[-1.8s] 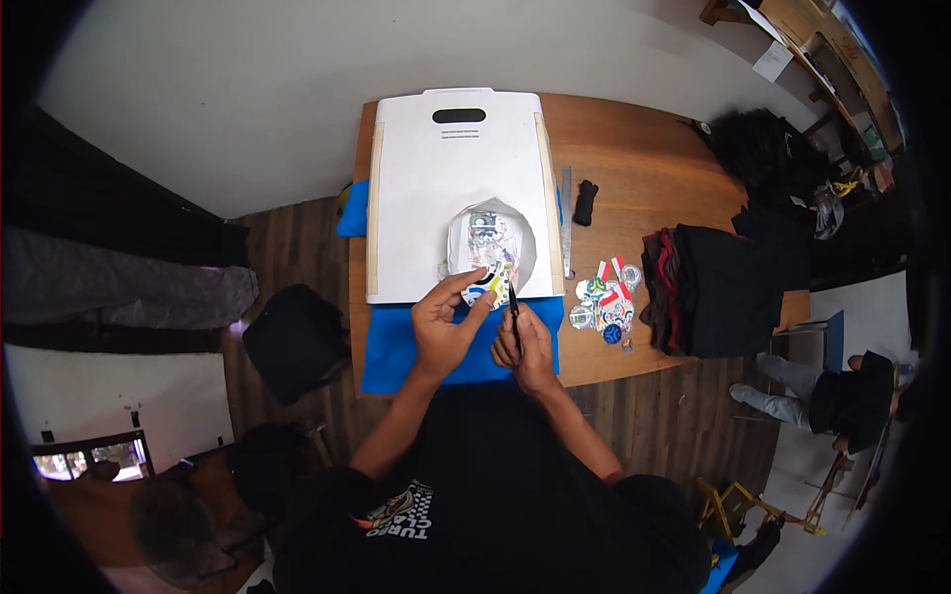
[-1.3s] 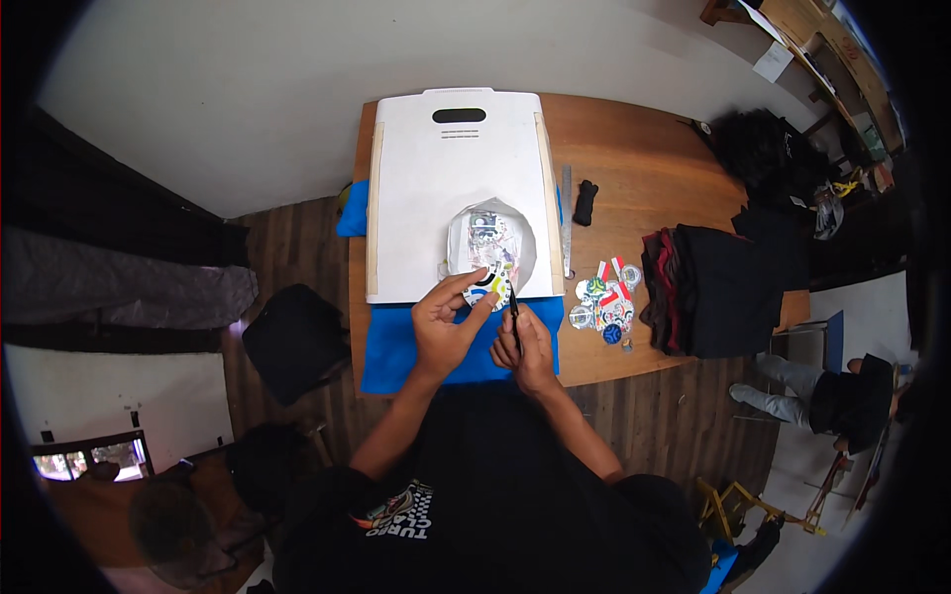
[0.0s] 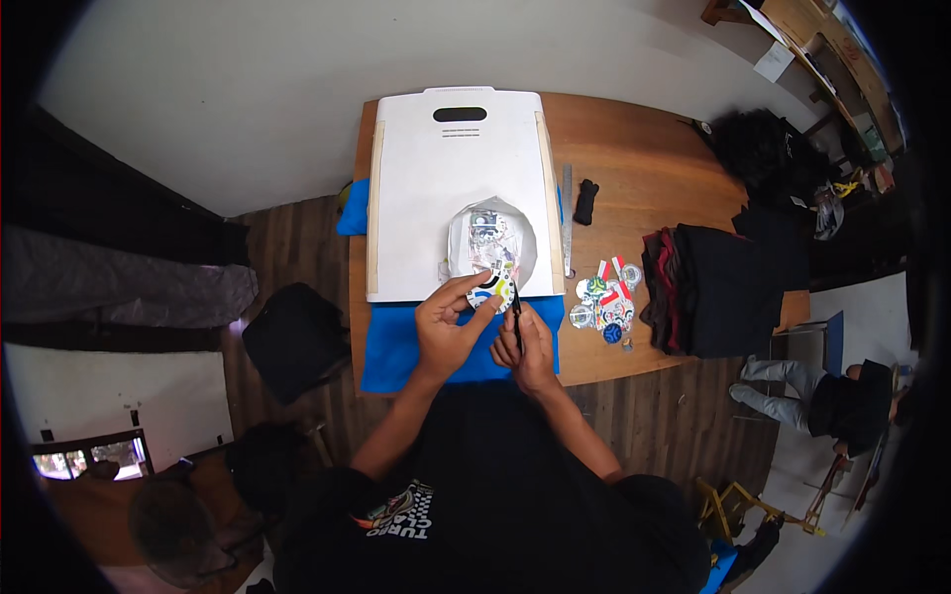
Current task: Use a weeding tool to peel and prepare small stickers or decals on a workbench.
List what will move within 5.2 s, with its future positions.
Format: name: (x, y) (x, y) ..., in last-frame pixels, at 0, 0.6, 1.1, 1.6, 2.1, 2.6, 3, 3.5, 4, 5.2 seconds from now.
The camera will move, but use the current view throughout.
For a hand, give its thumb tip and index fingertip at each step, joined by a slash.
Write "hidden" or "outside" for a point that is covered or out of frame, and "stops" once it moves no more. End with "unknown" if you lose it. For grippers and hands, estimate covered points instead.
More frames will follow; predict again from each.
colorful printed sticker: (492, 291) (490, 288) (489, 288) (489, 287) (489, 287) (491, 289) (485, 293) (487, 307) (486, 311) (483, 294)
black scissors: (516, 307) (515, 307) (514, 307) (514, 307) (514, 305) (515, 307) (524, 312) (522, 352) (523, 338) (572, 284)

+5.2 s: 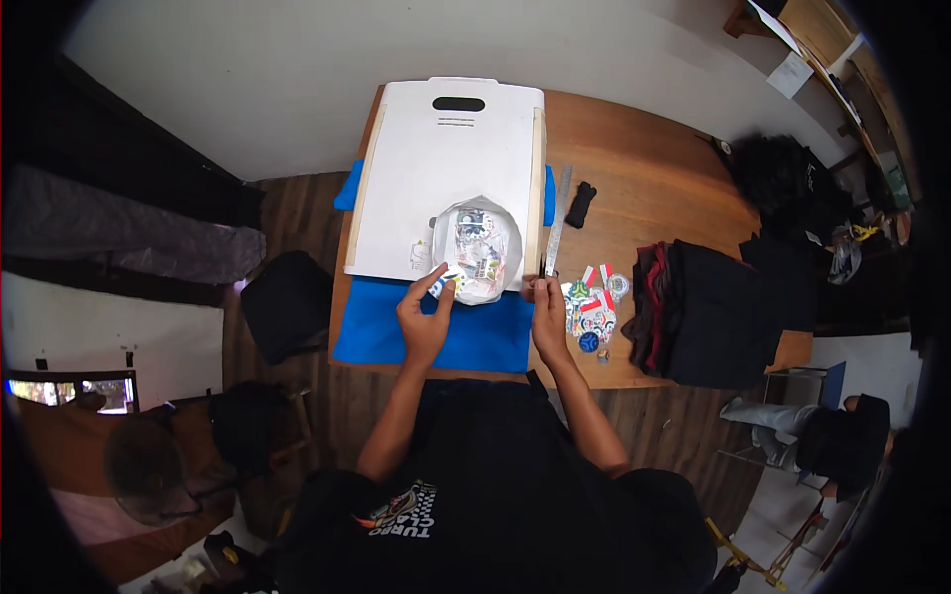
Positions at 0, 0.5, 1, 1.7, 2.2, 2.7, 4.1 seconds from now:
colorful printed sticker: (446, 282) (479, 261) (482, 267) (484, 274) (482, 277) hidden (485, 276)
black scissors: (542, 285) (514, 281) (513, 287) stops
left hand: (442, 279)/(435, 260) (474, 262)/(467, 232) (479, 269)/(468, 235) (483, 277)/(473, 244) (482, 279)/(469, 245) unknown
right hand: (534, 279)/(519, 281) (518, 280)/(493, 291) (519, 288)/(496, 304) (520, 291)/(499, 307) unknown

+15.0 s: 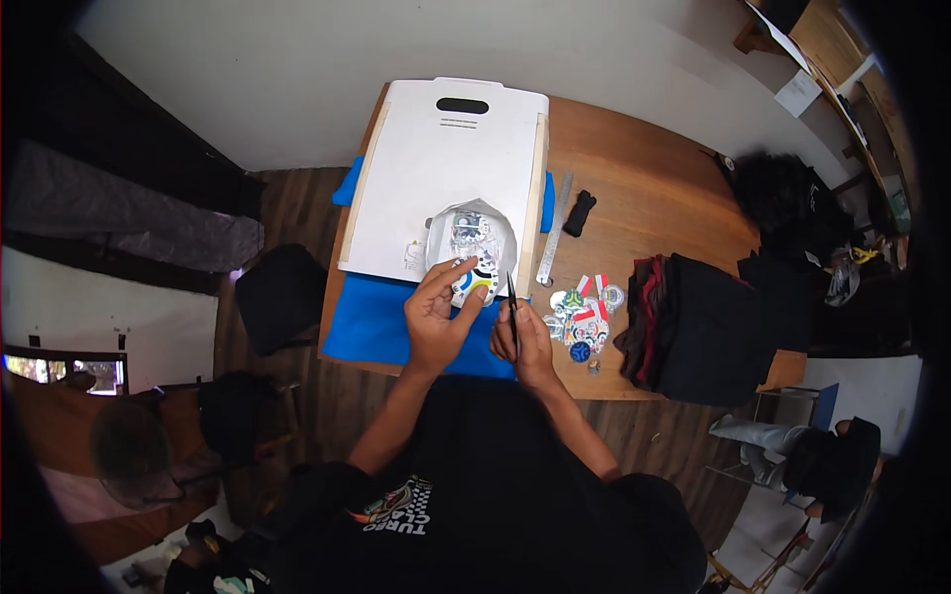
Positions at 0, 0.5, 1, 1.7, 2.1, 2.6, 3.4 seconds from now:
right hand: (518, 303)/(494, 318) (513, 294)/(485, 298) (505, 297)/(480, 308) (510, 300)/(487, 320) unknown

